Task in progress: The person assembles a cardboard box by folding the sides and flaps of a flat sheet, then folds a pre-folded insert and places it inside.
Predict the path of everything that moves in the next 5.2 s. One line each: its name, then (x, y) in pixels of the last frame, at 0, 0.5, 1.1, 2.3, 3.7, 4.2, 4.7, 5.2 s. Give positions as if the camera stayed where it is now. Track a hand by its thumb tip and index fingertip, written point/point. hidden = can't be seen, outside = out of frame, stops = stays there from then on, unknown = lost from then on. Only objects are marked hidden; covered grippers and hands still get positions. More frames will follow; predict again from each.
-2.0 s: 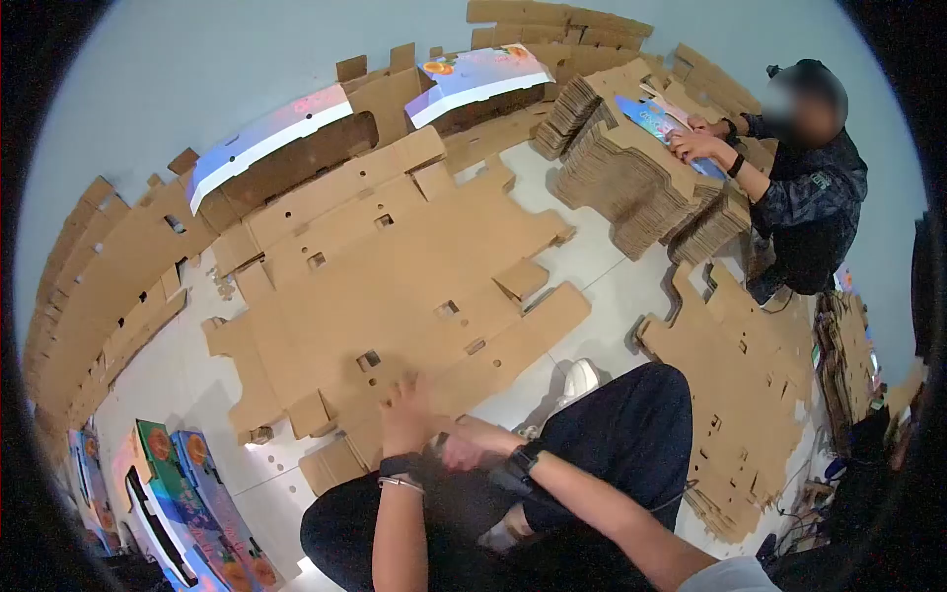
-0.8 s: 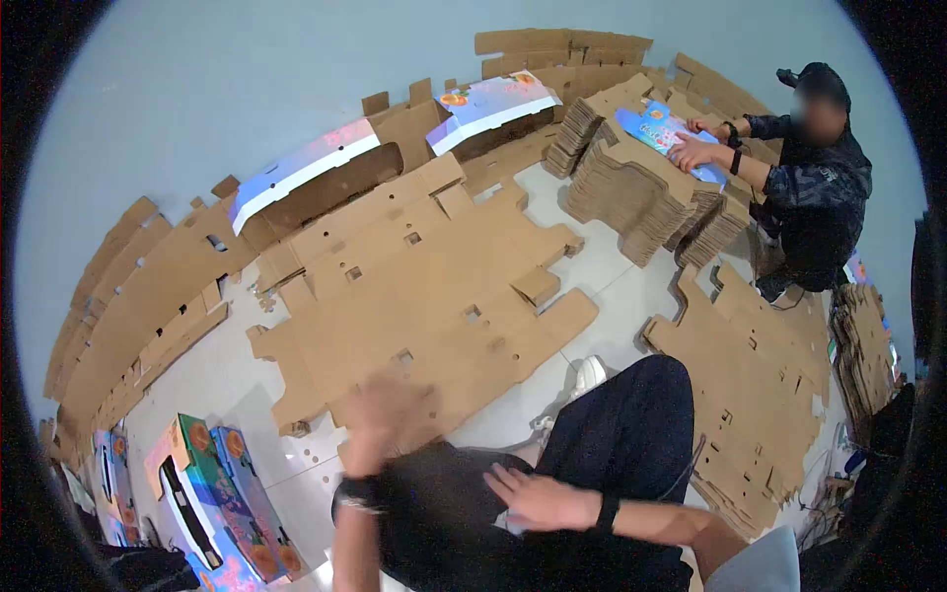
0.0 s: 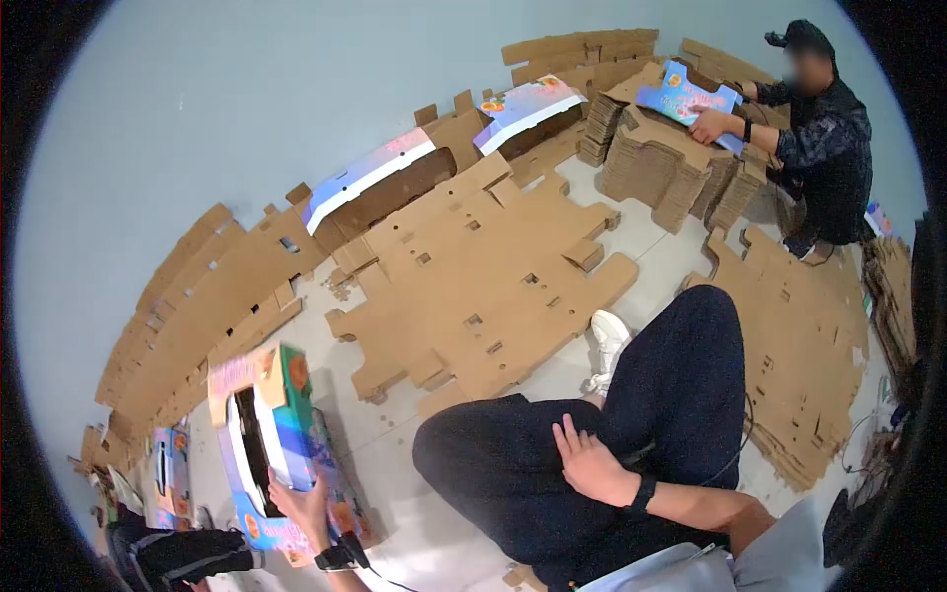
printed peach carton with blue and orange ends: (269, 451) (401, 230) (520, 268) (525, 282) (537, 288) (541, 283) (541, 296) (546, 293)
left hand: (315, 477)/(267, 468) (440, 328)/(376, 271) (542, 344)/(513, 303) (585, 322)/(555, 303) (494, 308)/(492, 320) (495, 309)/(495, 324) (489, 315)/(471, 314) (491, 312)/(498, 314)
right hand: (570, 467)/(564, 426) (573, 465)/(555, 447) (551, 305)/(546, 298) (571, 273)/(566, 250) (570, 229)/(579, 237) (562, 249)/(557, 236) (494, 364)/(498, 344) (500, 348)/(504, 340)

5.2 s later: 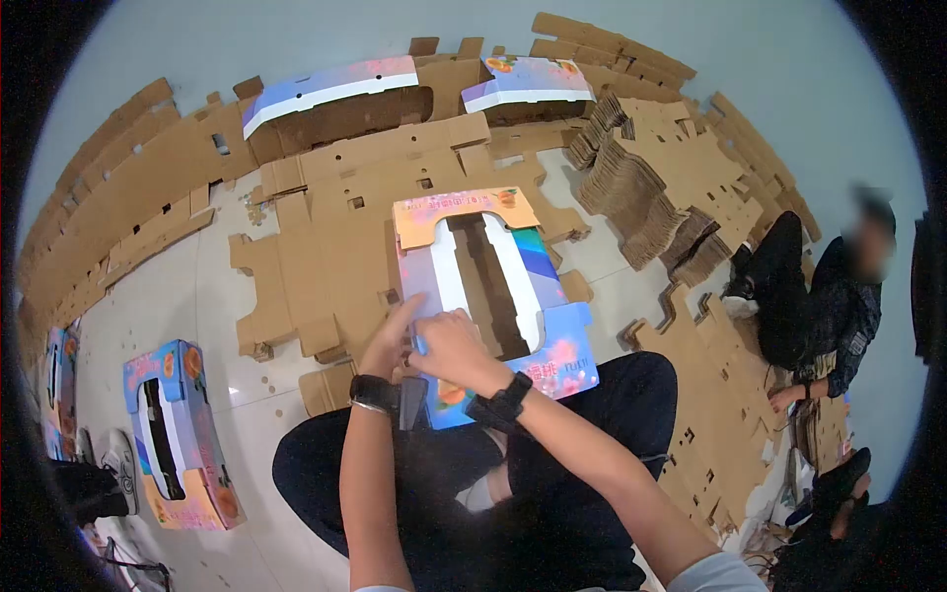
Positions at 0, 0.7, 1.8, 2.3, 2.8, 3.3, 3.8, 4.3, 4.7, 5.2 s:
printed peach carton with blue and orange ends: (491, 299) (479, 315) (479, 321) (482, 327) (484, 324) (499, 342) (476, 347) (440, 385) (451, 414) (449, 373)
left hand: (418, 300)/(424, 300) (413, 283)/(419, 282) (430, 279)/(413, 259) (425, 275)/(405, 263) (411, 290)/(398, 289) (443, 326)/(421, 292) (380, 406)/(377, 374) (378, 578)/(343, 540) (367, 585)/(382, 577) (346, 556)/(368, 551)
right hand: (418, 352)/(426, 341) (465, 420)/(468, 392) (408, 252)/(380, 231) (385, 258)/(356, 240) (594, 416)/(576, 371) (615, 403)/(621, 341) (623, 426)/(614, 415) (644, 445)/(656, 413) (650, 481)/(697, 441) (667, 425)/(685, 411)

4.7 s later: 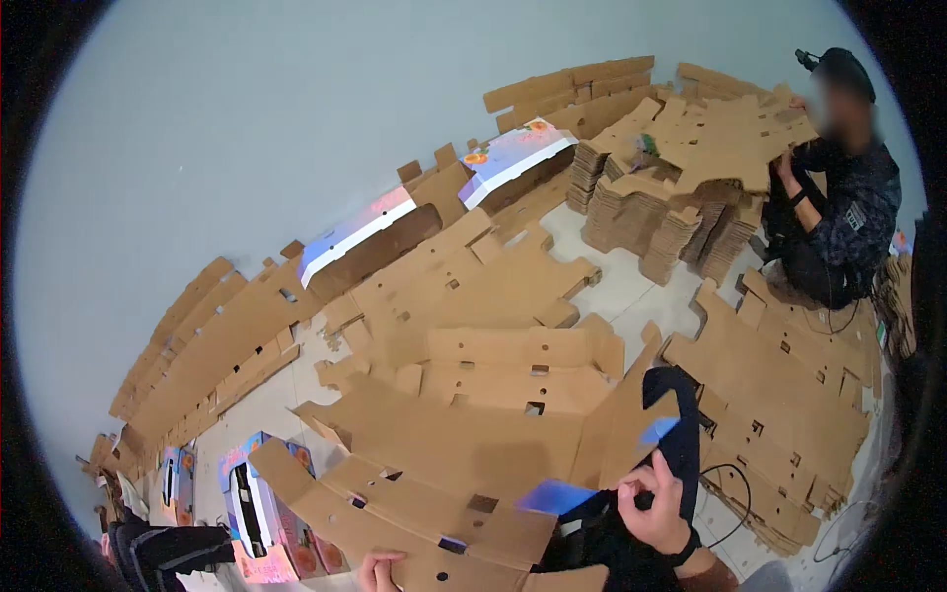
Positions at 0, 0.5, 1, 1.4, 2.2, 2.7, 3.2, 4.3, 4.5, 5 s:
printed peach carton with blue and orange ends: (456, 451) (445, 422) (444, 324) (463, 330) (470, 323) (468, 319) (471, 319) (430, 355) stops
printed peach carton with blue and pink ends: (259, 511) (259, 511) (259, 511) (259, 511) (259, 511) (259, 511) (259, 511) (263, 507) (271, 510) (319, 382)
left hand: (382, 562)/(398, 561) (358, 527)/(374, 527) (474, 470)/(449, 443) (537, 456)/(534, 438) (471, 428)/(458, 392) (481, 434)/(479, 388) (496, 427)/(487, 386) (284, 538)/(256, 533) (300, 538)/(267, 531) (340, 465)/(301, 431)
right hand: (626, 488)/(651, 443) (594, 433)/(615, 418) (584, 292)/(586, 282) (599, 358)/(596, 356) (584, 338)/(596, 324) (570, 329)/(560, 290) (565, 336)/(550, 312) outside/(413, 566) (464, 588)/(425, 565) (475, 519)/(444, 492)

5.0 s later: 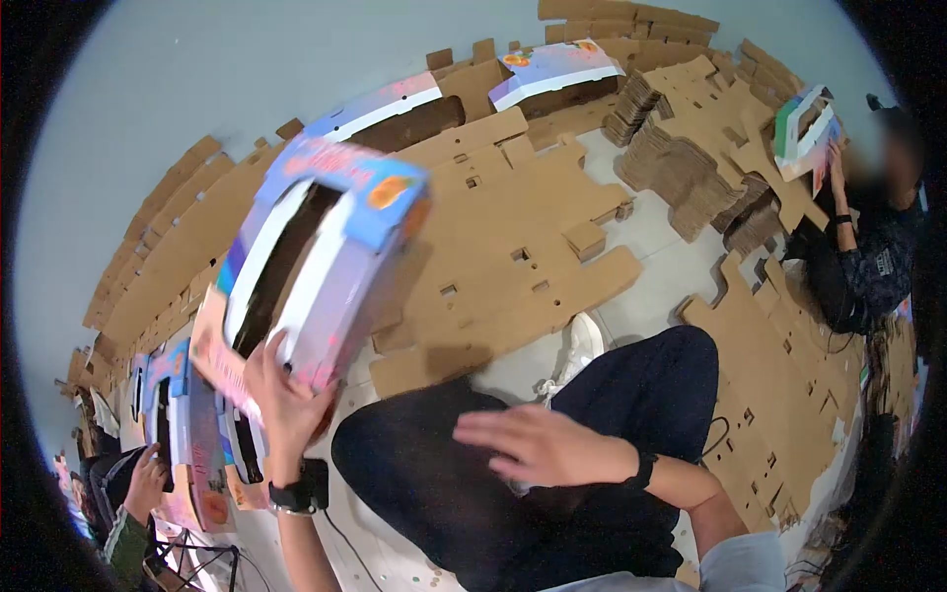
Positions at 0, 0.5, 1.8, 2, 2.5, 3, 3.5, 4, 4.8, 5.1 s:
printed peach carton with blue and orange ends: (481, 237) (481, 237) (424, 243) (424, 240) (421, 235) (455, 177) stops
printed peach carton with blue and pink ends: (308, 274) (502, 253) (504, 259) (505, 253) (510, 242) (516, 229) (497, 235) (498, 227) stops
left hand: (326, 383)/(282, 336) (444, 322)/(436, 299) (346, 357)/(330, 334) (345, 355)/(328, 325) (349, 354)/(318, 325) (495, 288)/(468, 241) (491, 312)/(479, 261) (470, 283)/(465, 285) (466, 274)/(462, 268) (454, 269)/(449, 264)
right hand: (498, 467)/(464, 430) (556, 307)/(558, 292) (537, 362)/(528, 343) (530, 345)/(527, 330) (520, 317)/(508, 299) (557, 282)/(541, 258) (579, 254)/(552, 229) (561, 257)/(550, 252) (560, 257)/(551, 246) (565, 259)/(553, 243)

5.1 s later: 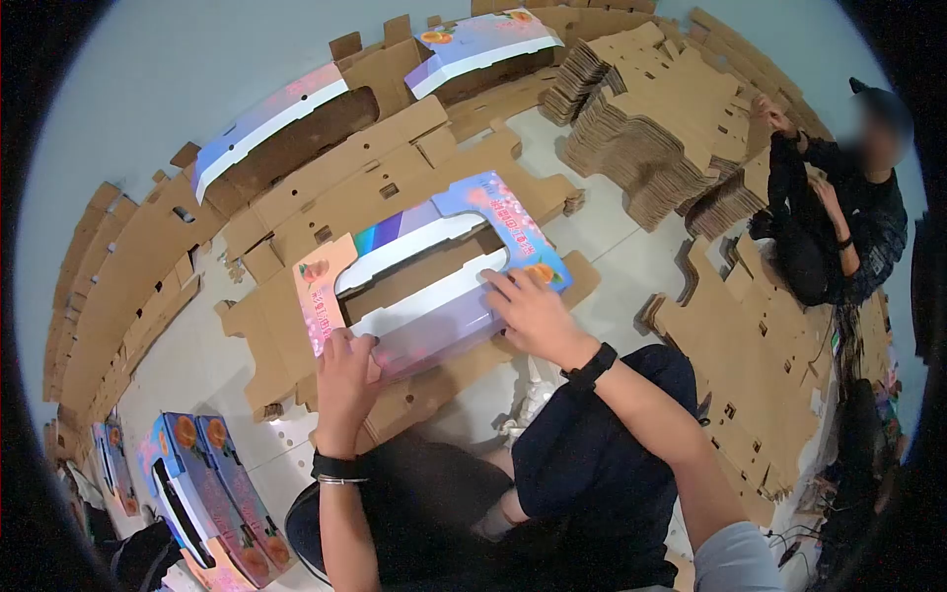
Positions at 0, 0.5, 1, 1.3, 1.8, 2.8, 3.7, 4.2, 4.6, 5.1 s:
printed peach carton with blue and pink ends: (426, 278) (435, 300) (452, 331) (448, 310) (452, 308) (419, 340) (454, 343) (543, 365) (535, 366) (503, 328)
left hand: (373, 353)/(366, 345) (436, 397)/(425, 385) (368, 350)/(335, 338) (387, 360)/(361, 361) (390, 366)/(379, 381) (370, 366)/(376, 376) (364, 347)/(355, 339) (443, 400)/(426, 366) (458, 416)/(441, 409) (456, 396)/(433, 386)
right hand: (511, 320)/(494, 303) (524, 316)/(508, 295) (495, 363)/(503, 315) (517, 335)/(513, 298) (498, 357)/(508, 359) (454, 408)/(466, 411) (482, 417)/(517, 413) (713, 298)/(706, 328) (752, 455)/(748, 444) (548, 437)/(571, 397)

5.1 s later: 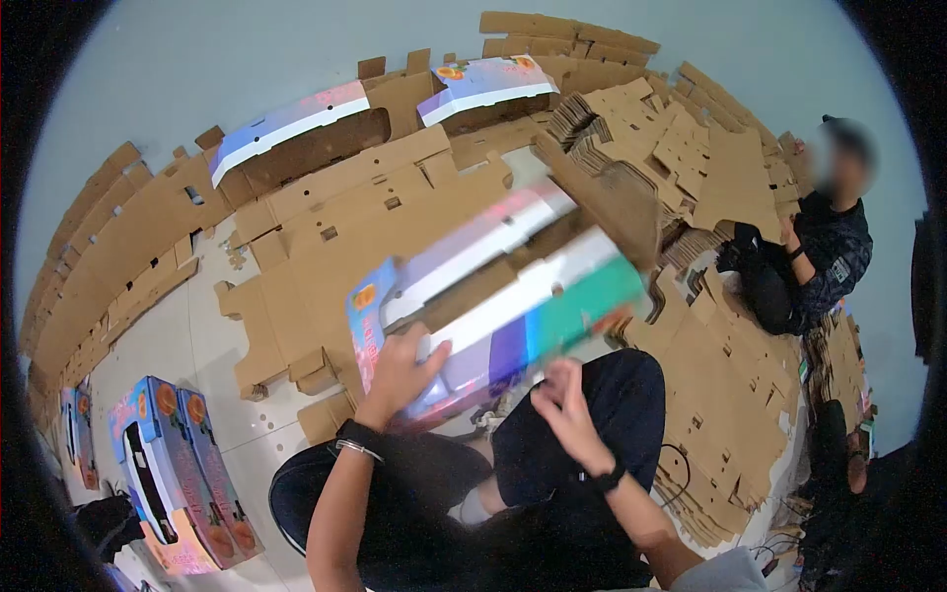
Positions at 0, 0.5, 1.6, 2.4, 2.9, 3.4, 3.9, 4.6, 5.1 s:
printed peach carton with blue and pink ends: (496, 296) (404, 299) (404, 307) (408, 317) (418, 344) (440, 319) (403, 301) (374, 287) (379, 281)
left hand: (452, 353)/(430, 347) (447, 372)/(428, 372) (446, 396)/(422, 380) (462, 395)/(430, 367) (322, 367)/(307, 348) (378, 371)/(348, 323) (230, 316)/(209, 295) (150, 366)/(139, 351) (195, 332)/(181, 316)
right hand: (533, 396)/(552, 364) (481, 343)/(477, 323) (470, 335)/(477, 349) (497, 374)/(505, 356) (496, 494)/(503, 480) (559, 295)/(575, 273) (549, 277)/(541, 278) (419, 370)/(422, 367) (421, 374)/(418, 383)

